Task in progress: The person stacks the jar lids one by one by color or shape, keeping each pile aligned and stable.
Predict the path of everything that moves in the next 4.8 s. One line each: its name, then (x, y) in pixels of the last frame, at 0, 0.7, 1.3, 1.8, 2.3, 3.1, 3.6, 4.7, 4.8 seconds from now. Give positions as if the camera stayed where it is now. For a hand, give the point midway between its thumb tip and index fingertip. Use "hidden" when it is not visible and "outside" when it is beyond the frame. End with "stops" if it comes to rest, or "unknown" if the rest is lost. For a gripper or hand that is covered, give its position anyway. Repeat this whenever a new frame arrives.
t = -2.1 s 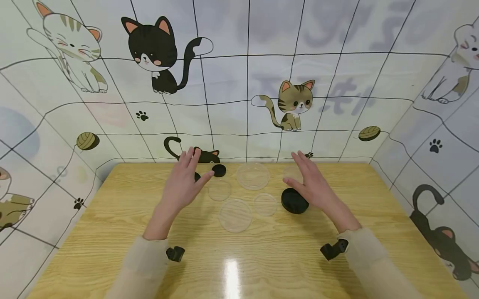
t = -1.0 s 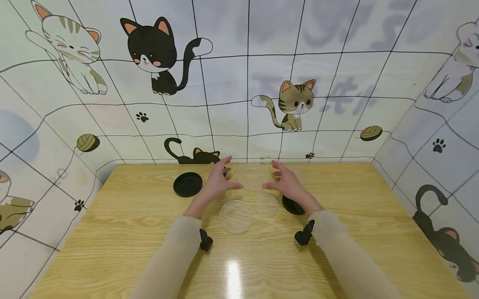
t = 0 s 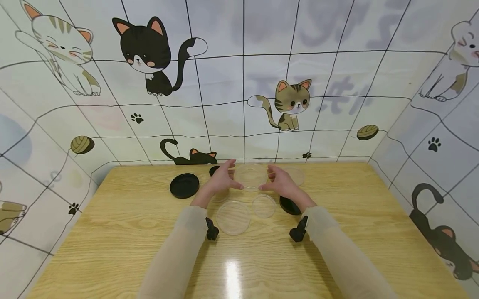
large clear plastic lid: (251, 178) (251, 177) (251, 177) (250, 175) (248, 178) (248, 210) (244, 239) (242, 264) (242, 264)
left hand: (243, 173) (244, 175) (242, 177) (240, 174) (238, 178) (236, 213) (231, 242) (227, 263) (227, 263)
right hand: (267, 176) (266, 179) (266, 179) (265, 176) (265, 179) (269, 211) (264, 237) (261, 260) (261, 260)

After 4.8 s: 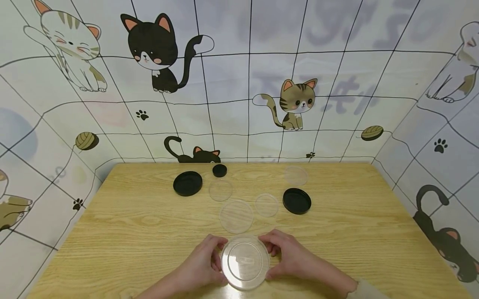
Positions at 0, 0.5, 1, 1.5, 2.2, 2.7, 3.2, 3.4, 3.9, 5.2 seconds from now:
medium clear plastic lid: (237, 216) (237, 216) (237, 216) (237, 216) (237, 216) (237, 216) (237, 215) (236, 215) (239, 220) (240, 257)
left hand: (230, 261) (229, 260) (228, 258) (224, 248) (223, 214) (224, 215) (226, 215) (226, 214) (228, 219) (229, 253)
right hand: (264, 259) (262, 259) (262, 258) (262, 251) (254, 209) (252, 211) (251, 214) (251, 213) (255, 218) (255, 255)

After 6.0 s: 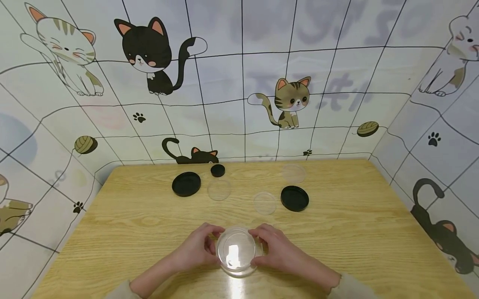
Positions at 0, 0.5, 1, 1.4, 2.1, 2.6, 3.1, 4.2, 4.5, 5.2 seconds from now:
small frosted clear lid: (293, 173) (293, 173) (293, 173) (293, 173) (293, 173) (293, 173) (293, 172) (274, 179) (252, 204) (233, 243)
left hand: (225, 246) (228, 229) (260, 190) (280, 172) (287, 167) (288, 171) (288, 174) (269, 179) (244, 204) (226, 244)
right hand: (252, 249) (264, 233) (302, 185) (315, 171) (308, 172) (305, 174) (304, 175) (288, 181) (265, 206) (246, 243)

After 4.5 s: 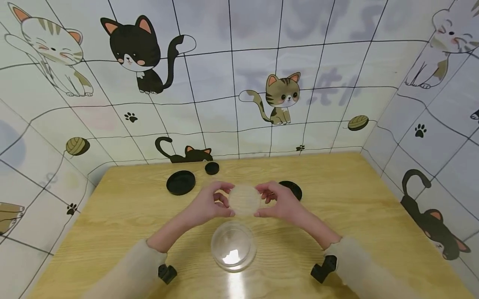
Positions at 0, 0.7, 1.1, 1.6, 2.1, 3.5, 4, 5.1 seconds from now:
small frosted clear lid: (245, 200) (227, 238) (226, 243) stops
left hand: (237, 201) (221, 240) (220, 244) (220, 246) (218, 236) (204, 190) (208, 189) (211, 190)
right hand: (257, 202) (240, 238) (239, 242) (239, 243) (241, 234) (227, 186) stops

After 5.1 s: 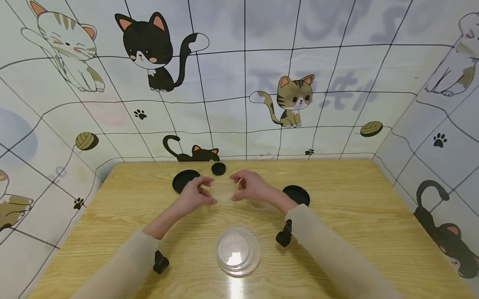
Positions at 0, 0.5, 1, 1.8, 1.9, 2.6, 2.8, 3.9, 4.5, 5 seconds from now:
small clear plastic lid: (222, 189) (229, 208) (234, 231) (232, 246) stops
left hand: (217, 191) (223, 209) (229, 233) (228, 247) (228, 247) (229, 249) (229, 249) (232, 223) (248, 196) (254, 198)
right hand: (234, 188) (241, 206) (245, 231) (244, 245) (244, 245) (244, 247) (244, 247) (255, 223) (271, 192) (270, 196)

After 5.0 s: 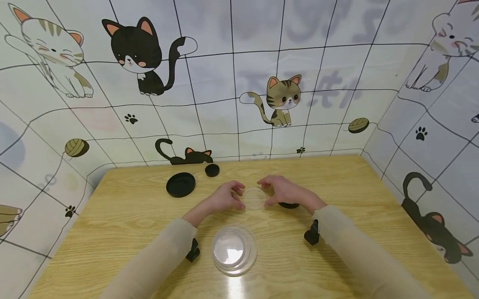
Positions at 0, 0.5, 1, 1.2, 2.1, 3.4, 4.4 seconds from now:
smallest clear plastic lid: (254, 199) (254, 198) (249, 199) (245, 200) (226, 223) (226, 243) (228, 244)
left hand: (248, 198) (248, 200) (244, 199) (240, 200) (220, 223) (223, 246) (223, 246)
right hand: (264, 195) (263, 197) (258, 198) (254, 199) (237, 222) (236, 244) (238, 243)

